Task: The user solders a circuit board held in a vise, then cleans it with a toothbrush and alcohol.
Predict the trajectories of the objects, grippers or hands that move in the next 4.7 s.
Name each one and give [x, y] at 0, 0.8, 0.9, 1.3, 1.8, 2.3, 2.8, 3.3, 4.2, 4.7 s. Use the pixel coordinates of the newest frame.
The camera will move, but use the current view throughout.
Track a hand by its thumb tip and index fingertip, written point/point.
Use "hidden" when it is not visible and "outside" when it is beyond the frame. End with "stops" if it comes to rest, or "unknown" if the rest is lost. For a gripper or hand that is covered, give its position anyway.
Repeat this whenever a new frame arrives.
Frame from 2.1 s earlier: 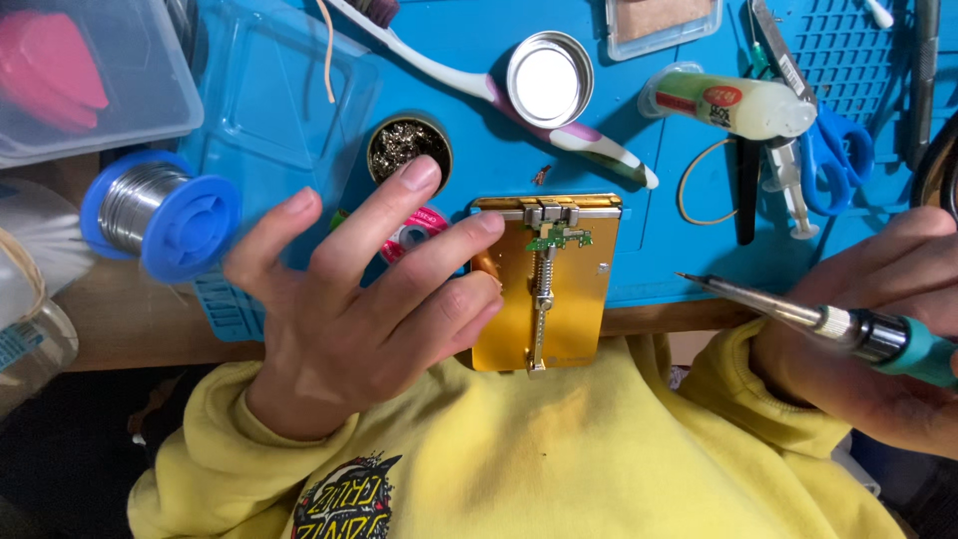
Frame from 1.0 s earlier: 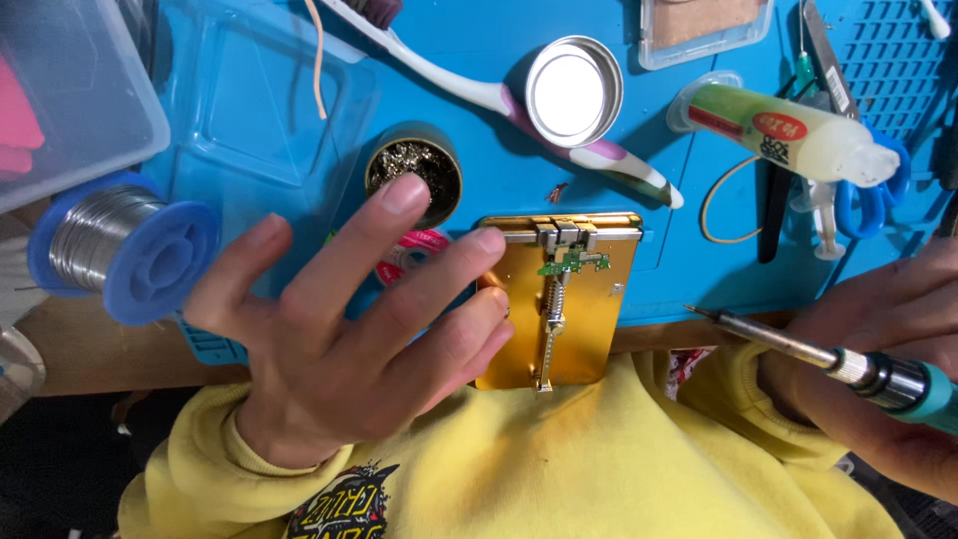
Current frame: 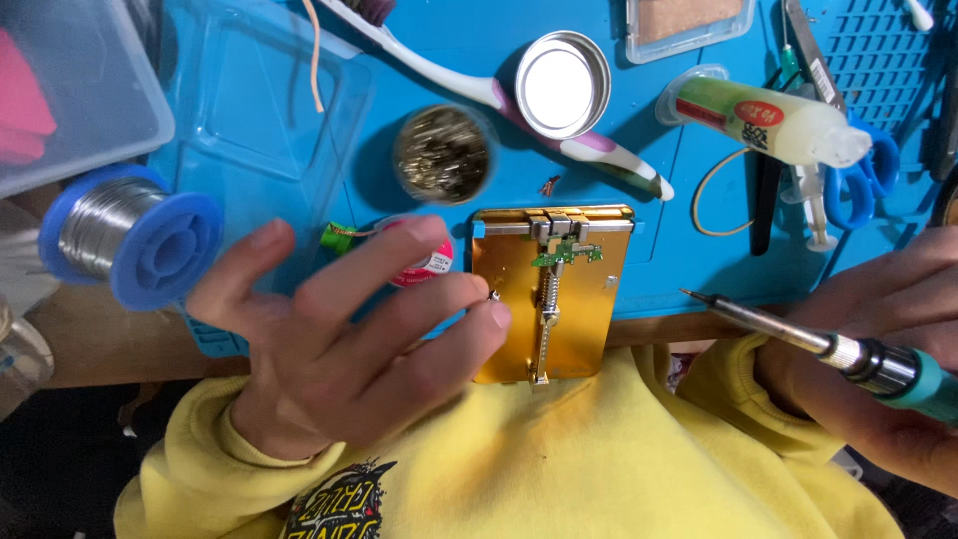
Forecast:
soldering iron with teal grip: [876, 365] [884, 349] [882, 345] [882, 349] [882, 356] [911, 380] [926, 392] [896, 376] [881, 369] [900, 378]
tiny metal connector: [495, 296] [493, 277] [492, 274] [502, 278] [528, 304] [563, 338] [609, 383] [613, 382] [612, 395] [597, 414]
left hand: [475, 301]/[495, 318] [471, 308]/[480, 345] [472, 309]/[480, 346] [481, 315]/[473, 356] [455, 358]/[486, 378] [647, 437]/[664, 408] [622, 381]/[585, 374] [610, 390]/[569, 381] [617, 416]/[575, 395] [618, 431]/[589, 428]
right hand: outside/[890, 372] outside/[937, 378] outside/[931, 378] outside/[933, 380] outside/[949, 386] outside outside outside outside/[946, 407] outside

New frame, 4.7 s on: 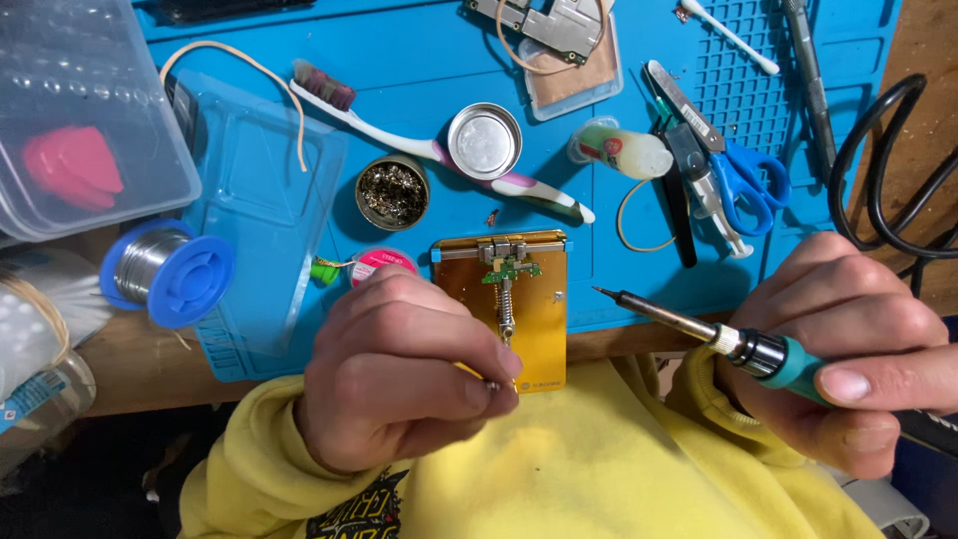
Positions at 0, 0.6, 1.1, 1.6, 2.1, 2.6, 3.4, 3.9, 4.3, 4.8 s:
soldering iron with teal grip: [757, 353] [759, 352] [759, 351] [758, 348] [762, 349] [913, 356] outside outside outside outside
flux syringe with green label: [621, 150] [621, 150] [621, 150] [621, 150] [621, 150] [621, 150] [653, 245] [670, 246] [674, 257] [238, 223]
tiny metal connector: [493, 386] hidden hidden [462, 331] [474, 324] hidden hidden hidden hidden [470, 310]
left hand: [509, 398]/[488, 398] [430, 318]/[468, 324] [436, 318]/[473, 334] [435, 350]/[454, 342] [460, 328]/[469, 334] [490, 317]/[494, 332] [750, 317]/[685, 283] [758, 381]/[676, 293] [746, 366]/[684, 298] [188, 437]/[96, 263]
right hand: [890, 425]/[826, 380] [888, 423]/[820, 378] [882, 426]/[821, 383] [871, 429]/[805, 382] [874, 434]/[817, 383] outside/[943, 392] [792, 394]/outside outside outside outside

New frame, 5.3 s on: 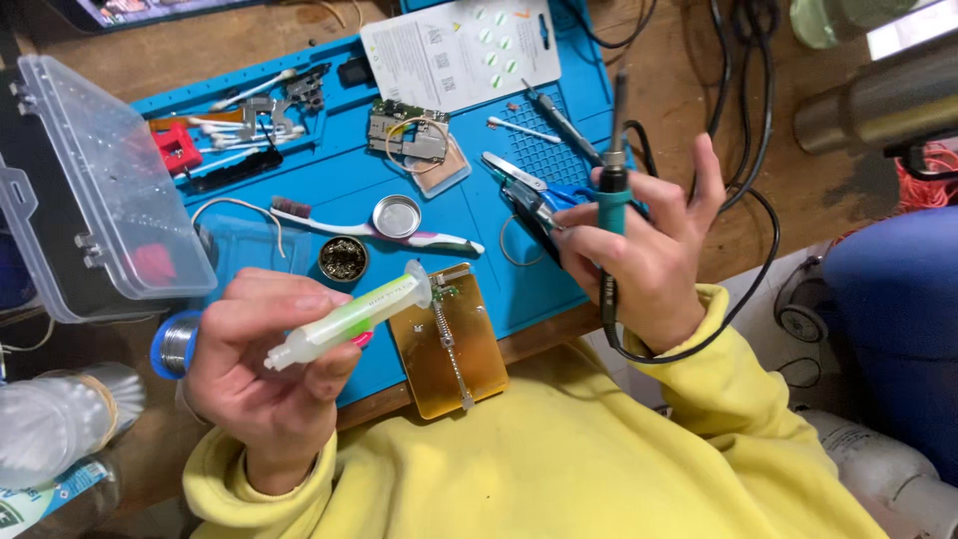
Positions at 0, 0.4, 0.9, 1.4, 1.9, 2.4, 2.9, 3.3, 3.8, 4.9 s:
soldering iron with teal grip: [614, 181] [553, 169] [636, 144] [611, 134] [530, 169] [536, 169] [538, 170] [540, 170] [541, 172] [606, 162]
flux syringe with green label: [352, 319] [364, 307] [377, 304] [405, 331] [460, 330] [468, 333] [473, 336] [475, 336] [475, 338] [433, 284]
black curved tweezers: [533, 228] [512, 199] [542, 225] [584, 259] [599, 275] [606, 275] [609, 278] [613, 278] [615, 280] [555, 212]
left hand: [347, 344]/[310, 312] [358, 340]/[323, 305] [346, 353]/[317, 315] [354, 388]/[328, 339] [401, 390]/[381, 339] [414, 386]/[393, 343] [428, 384]/[394, 350] [427, 383]/[395, 349] [422, 385]/[401, 347] [392, 318]/[361, 295]
right hand: [569, 214]/[569, 244] [531, 214]/[535, 230] [544, 262]/[603, 239] [580, 286]/[649, 243] [525, 313]/[584, 267] [531, 314]/[584, 265] [534, 314]/[585, 267] [536, 315]/[585, 267] [538, 316]/[583, 268] [532, 238]/[566, 235]

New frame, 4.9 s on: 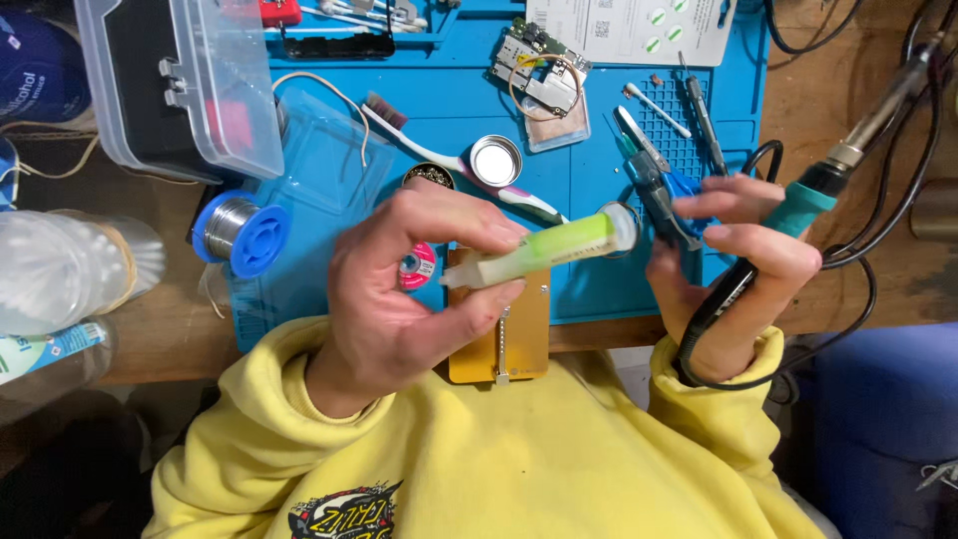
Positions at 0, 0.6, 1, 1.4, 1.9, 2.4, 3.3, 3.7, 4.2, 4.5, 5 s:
soldering iron with teal grip: [823, 180] [769, 196] [732, 182] [711, 206] [715, 221] [703, 221] [711, 225] [716, 233] [699, 228] [703, 232] [709, 240]
flux syringe with green label: [543, 250] [610, 292] [591, 265] [579, 278] [583, 286] [576, 283] [581, 287] [587, 291] [576, 282] [574, 289] [576, 296]
black curved tweezers: [659, 210] [599, 208] stops
left hand: [517, 278]/[496, 241] [579, 303]/[565, 261] [449, 263]/[442, 263] [435, 255]/[435, 257] [434, 252]/[432, 254] stops
right hand: [673, 235]/[731, 247] [636, 321]/[736, 295] [613, 295]/[684, 258] [606, 339]/[641, 268] [661, 301]/[600, 281] [654, 321]/[624, 284] [657, 306]/[597, 279] [666, 306]/[603, 283] [633, 349]/[626, 293] [648, 345]/[622, 295] [659, 324]/[604, 289]

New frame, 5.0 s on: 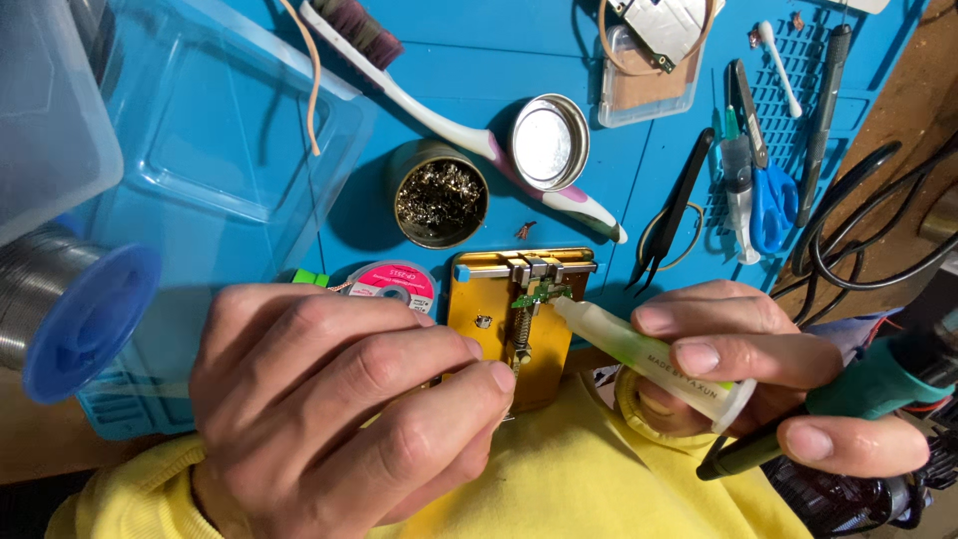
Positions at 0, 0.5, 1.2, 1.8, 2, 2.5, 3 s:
soldering iron with teal grip: [913, 353] outside outside outside outside outside outside
flux syringe with green label: [653, 358] [746, 375] [829, 417] [846, 406] [851, 409] [841, 408] [842, 414]
left hand: [492, 370]/[502, 375] [494, 314]/[535, 332] [536, 284]/[594, 308] [645, 284]/[702, 304] [643, 307]/[691, 303] [639, 314]/[675, 298] [636, 300]/[673, 285]
right hand: [782, 433]/[709, 372] [776, 407]/[797, 361] [880, 466]/[872, 394] [899, 451]/[884, 389] [893, 455]/[894, 393] stops

